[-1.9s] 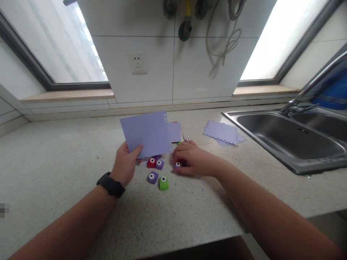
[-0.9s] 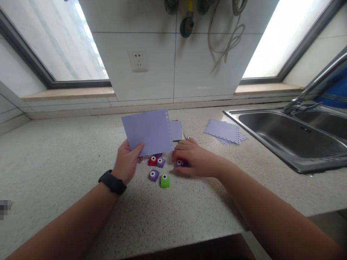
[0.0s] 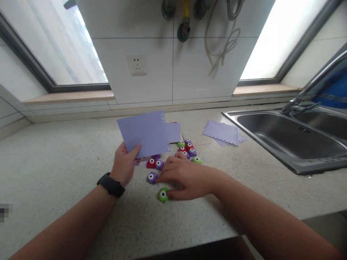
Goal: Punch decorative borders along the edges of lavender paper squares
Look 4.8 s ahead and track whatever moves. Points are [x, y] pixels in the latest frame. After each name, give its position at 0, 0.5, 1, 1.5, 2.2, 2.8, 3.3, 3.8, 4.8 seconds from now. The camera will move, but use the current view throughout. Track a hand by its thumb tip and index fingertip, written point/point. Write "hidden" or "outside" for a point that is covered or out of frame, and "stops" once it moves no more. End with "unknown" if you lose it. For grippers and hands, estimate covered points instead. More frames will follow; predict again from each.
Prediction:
lavender paper square: [145, 134] [146, 135] [149, 138] [150, 138] [154, 143] [155, 146] [155, 146] [156, 149] [156, 148]
green craft punch: [163, 194] [167, 174] [181, 141] [192, 131] [195, 124] [193, 127] [191, 127] [190, 129] [188, 130]
left hand: [142, 145]/[139, 139] [143, 145]/[140, 140] [146, 147]/[144, 143] [147, 148]/[144, 144] [150, 151]/[146, 147] stops
right hand: [168, 195]/[155, 186] [170, 185]/[166, 172] [180, 152]/[185, 135] [186, 140]/[194, 130] [191, 131]/[197, 122] [189, 135]/[194, 120] [189, 134]/[191, 121] [193, 128]/[189, 126] [190, 130]/[188, 127]

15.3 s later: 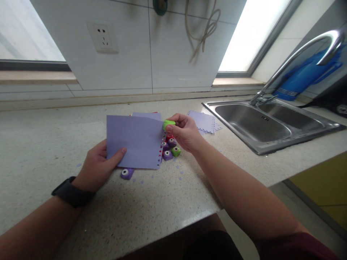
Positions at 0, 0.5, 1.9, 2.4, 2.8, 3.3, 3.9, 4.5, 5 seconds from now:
lavender paper square: [134, 142] [134, 143] [135, 144] [134, 142] [133, 140] [123, 131] [120, 137] [133, 153] [143, 135]
green craft punch: [169, 126] [169, 125] [171, 126] [174, 118] [172, 118] [163, 134] [154, 173] [157, 174] [157, 174]
left hand: [127, 148]/[125, 142] [126, 148]/[125, 143] [126, 150]/[124, 143] [125, 147]/[124, 140] [124, 146]/[122, 137] [111, 136]/[111, 133] [103, 138]/[97, 127] [111, 147]/[107, 133] [95, 121]/[113, 123]
right hand: [165, 128]/[169, 124] [166, 127]/[170, 123] [167, 128]/[172, 124] [176, 113]/[174, 117] [172, 114]/[172, 118] [160, 135]/[162, 134] [150, 190]/[153, 177] [156, 144]/[160, 153] [164, 124]/[167, 132]

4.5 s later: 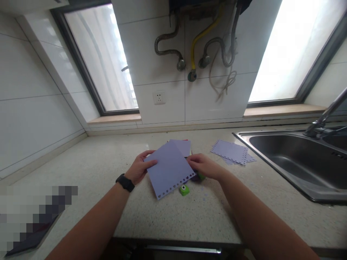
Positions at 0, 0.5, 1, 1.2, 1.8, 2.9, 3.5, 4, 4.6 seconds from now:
lavender paper square: [169, 168] [177, 157] [187, 137] [181, 140] [168, 139] [168, 140] [169, 141] [165, 139] [166, 139]
green craft punch: [184, 190] [184, 190] [184, 190] [184, 190] [184, 190] [182, 191] [182, 165] [179, 184] [181, 188]
left hand: [158, 162]/[156, 153] [154, 146]/[160, 148] [172, 153]/[175, 152] [174, 157]/[174, 161] [169, 153]/[167, 158] [170, 153]/[167, 157] [171, 153]/[169, 157] [168, 151]/[166, 157] [167, 151]/[167, 155]
right hand: [185, 164]/[187, 172] [191, 151]/[193, 157] [193, 146]/[195, 150] [188, 150]/[191, 153] [188, 152]/[189, 155] [188, 195]/[187, 191] [182, 171]/[187, 168] [182, 189]/[183, 183] [177, 184]/[179, 179]

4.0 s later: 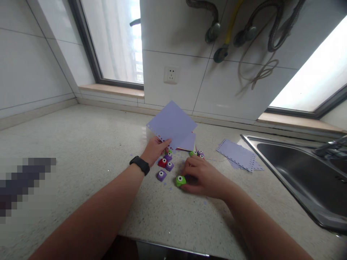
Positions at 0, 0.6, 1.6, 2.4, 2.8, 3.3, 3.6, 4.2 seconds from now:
red craft punch: [163, 162] [163, 162] [163, 162] [167, 164] [179, 154] [175, 170] [184, 161] [194, 153]
left hand: [172, 140]/[169, 146] [172, 140]/[170, 144] [167, 135]/[168, 136] [165, 134]/[164, 132] [166, 135]/[164, 131] [167, 137]/[164, 131] [168, 137]/[165, 131] [169, 138]/[167, 134]
right hand: [183, 186]/[185, 181] [179, 181]/[181, 175] [172, 174]/[169, 168] [168, 171]/[164, 166] [180, 159]/[177, 153] [176, 178]/[174, 171] [181, 165]/[185, 161] [187, 157]/[191, 151]

